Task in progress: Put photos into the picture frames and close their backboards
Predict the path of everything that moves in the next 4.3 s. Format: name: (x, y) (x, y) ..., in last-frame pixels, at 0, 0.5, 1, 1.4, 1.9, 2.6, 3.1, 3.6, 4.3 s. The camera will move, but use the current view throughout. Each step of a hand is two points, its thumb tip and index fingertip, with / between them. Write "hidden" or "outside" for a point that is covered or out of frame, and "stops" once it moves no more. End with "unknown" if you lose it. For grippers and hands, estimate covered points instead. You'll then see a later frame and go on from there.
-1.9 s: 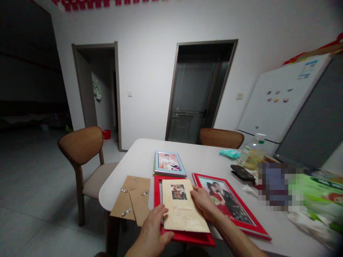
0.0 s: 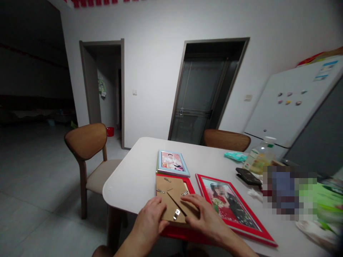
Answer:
red picture frame: (181, 208) (180, 204) (180, 204) (180, 204) (178, 203) (178, 203) (179, 204) (179, 204) (189, 183)
brown backboard of red frame: (173, 200) (184, 203) (181, 204) (180, 204) (181, 202) (175, 201) (175, 203) (179, 201) hidden
left hand: (163, 221)/(169, 209) (173, 229)/(174, 218) (173, 243)/(171, 216) (173, 241)/(170, 212) (173, 238)/(170, 217) (172, 238)/(170, 210) (171, 240)/(169, 209) (170, 241)/(168, 208) (191, 205)/(189, 198)
right hand: (190, 217)/(180, 198) (190, 220)/(181, 210) (190, 199)/(187, 203) (191, 202)/(186, 203) (183, 227)/(175, 228) (164, 192)/(164, 197) (168, 185)/(168, 189) (171, 178)/(174, 181) (189, 197)/(177, 199)

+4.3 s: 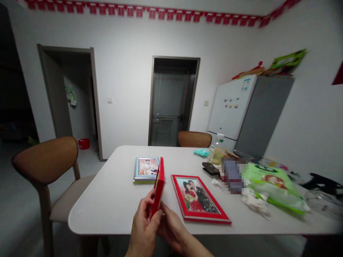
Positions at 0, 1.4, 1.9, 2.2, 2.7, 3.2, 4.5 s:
red picture frame: (159, 188) (195, 196) stops
light blue picture frame: (147, 168) (148, 167) (134, 182) (149, 193) (148, 211) stops
brown backboard of blue frame: hidden hidden hidden (149, 192) (147, 208) stops
pink portrait photo with cream back: (148, 167) (148, 166) (136, 181) hidden hidden hidden hidden
left hand: (159, 210)/(158, 202) (143, 197)/(139, 191) (140, 192)/(138, 188) (149, 221)/(155, 200) (154, 241)/(162, 226) (142, 248)/(144, 230) (142, 246)/(144, 229)
right hand: (162, 201)/(152, 206) (151, 181)/(149, 177) (141, 203)/(138, 192) (165, 181)/(159, 174) (167, 208)/(163, 195) (164, 206)/(159, 201) (134, 208)/(133, 209)

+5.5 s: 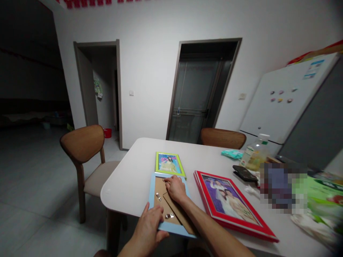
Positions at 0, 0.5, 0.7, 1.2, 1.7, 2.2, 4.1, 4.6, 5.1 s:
brown backboard of blue frame: (170, 201) (169, 200) (171, 198) (142, 190) (133, 193) (129, 193) stops
pink portrait photo with cream back: hidden hidden hidden (172, 202) (172, 201) (168, 185) (165, 196) (193, 206) (180, 201)
left hand: (164, 237)/(166, 210) (165, 237)/(167, 215) (164, 237)/(165, 211) (134, 192)/(133, 184) (121, 194)/(122, 184) (176, 208)/(181, 195) (159, 202)/(160, 197) (183, 218)/(191, 217) (164, 220)/(163, 202)
right hand: (167, 181)/(166, 181) (172, 207)/(170, 198) (174, 203)/(170, 194) (173, 190)/(172, 182) (188, 198)/(188, 184) (184, 188)/(188, 176) (176, 188)/(171, 181) (182, 185)/(175, 185) (186, 189)/(181, 183)

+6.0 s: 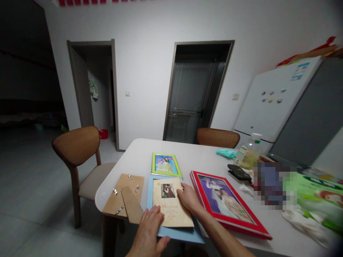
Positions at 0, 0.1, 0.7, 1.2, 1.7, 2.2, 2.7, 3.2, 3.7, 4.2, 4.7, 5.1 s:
brown backboard of blue frame: (124, 196) (124, 196) (129, 195) (125, 189) (167, 202) (167, 202) (167, 203) (167, 203) (166, 203) (166, 202) (167, 203) (168, 201)
left hand: (166, 239)/(167, 217) (166, 240)/(168, 218) (120, 221)/(129, 199) (120, 203)/(124, 197) (167, 220)/(172, 216) (165, 241)/(166, 224) (163, 240)/(164, 214) (162, 239)/(163, 215) (163, 240)/(164, 215) (164, 242)/(163, 214) (164, 241)/(164, 216) (164, 238)/(165, 218)
right hand: (179, 189)/(175, 184) (179, 189)/(175, 185) (175, 192)/(176, 186) (134, 207)/(130, 195) (186, 220)/(178, 209) (181, 223)/(173, 215) (180, 199)/(177, 200) (180, 198)/(175, 197) (162, 181)/(163, 184) (163, 179)/(163, 181) (155, 199)/(153, 201) (155, 201)/(154, 207)

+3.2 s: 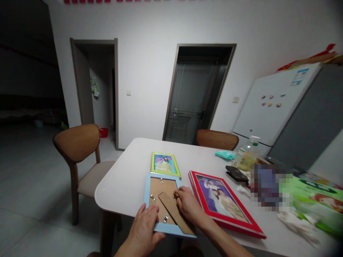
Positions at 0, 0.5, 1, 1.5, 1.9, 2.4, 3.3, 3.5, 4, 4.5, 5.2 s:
light blue picture frame: (167, 202) (166, 202) (166, 202) (167, 203) (167, 201) (166, 200) (183, 187) (210, 183) (227, 194) (224, 197) (224, 197)
brown backboard of blue frame: (165, 201) (165, 201) (164, 200) (165, 201) (166, 198) (165, 198) (184, 179) (207, 178) hidden hidden hidden
lime green picture frame: (165, 165) (165, 165) (165, 165) (165, 165) (165, 165) (165, 165) (165, 165) (165, 165) (165, 165) (165, 165) (163, 188)
left hand: (159, 235)/(161, 212) (161, 236)/(162, 212) (161, 238)/(161, 211) (161, 237)/(162, 213) (161, 234)/(163, 215) (160, 234)/(162, 213) (178, 211)/(174, 212) (206, 211)/(191, 194) (213, 209)/(215, 193) (176, 201)/(177, 188) (168, 225)/(168, 198)
right hand: (178, 196)/(173, 196) (161, 180)/(162, 183) (162, 178)/(162, 179) (153, 196)/(151, 199) (154, 199)/(152, 204) (171, 225)/(163, 227) (190, 196)/(180, 197) (200, 192)/(191, 190) (240, 191)/(237, 186) (198, 179)/(194, 173) (173, 211)/(163, 204)

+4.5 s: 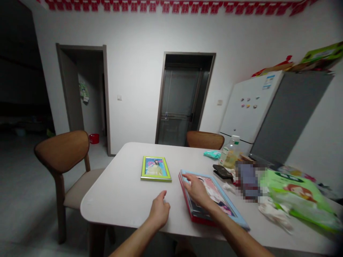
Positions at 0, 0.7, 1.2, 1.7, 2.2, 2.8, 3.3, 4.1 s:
lime green picture frame: (155, 168) (153, 193) (152, 185) (144, 197) (146, 201) stops
brown backboard of green frame: hidden hidden hidden (143, 195) (144, 199) (144, 200) (146, 201) (147, 201)
left hand: (166, 205)/(167, 192) (158, 231)/(157, 203) (152, 207)/(153, 193) (131, 219)/(123, 201) (132, 229)/(133, 212) (135, 231)/(137, 209) stops
right hand: (186, 181)/(183, 175) (162, 216)/(152, 210) (172, 189)/(170, 181) (150, 211)/(146, 199) (145, 215)/(141, 214) (151, 200)/(148, 198) (158, 193)/(155, 195) (145, 185)/(145, 187)

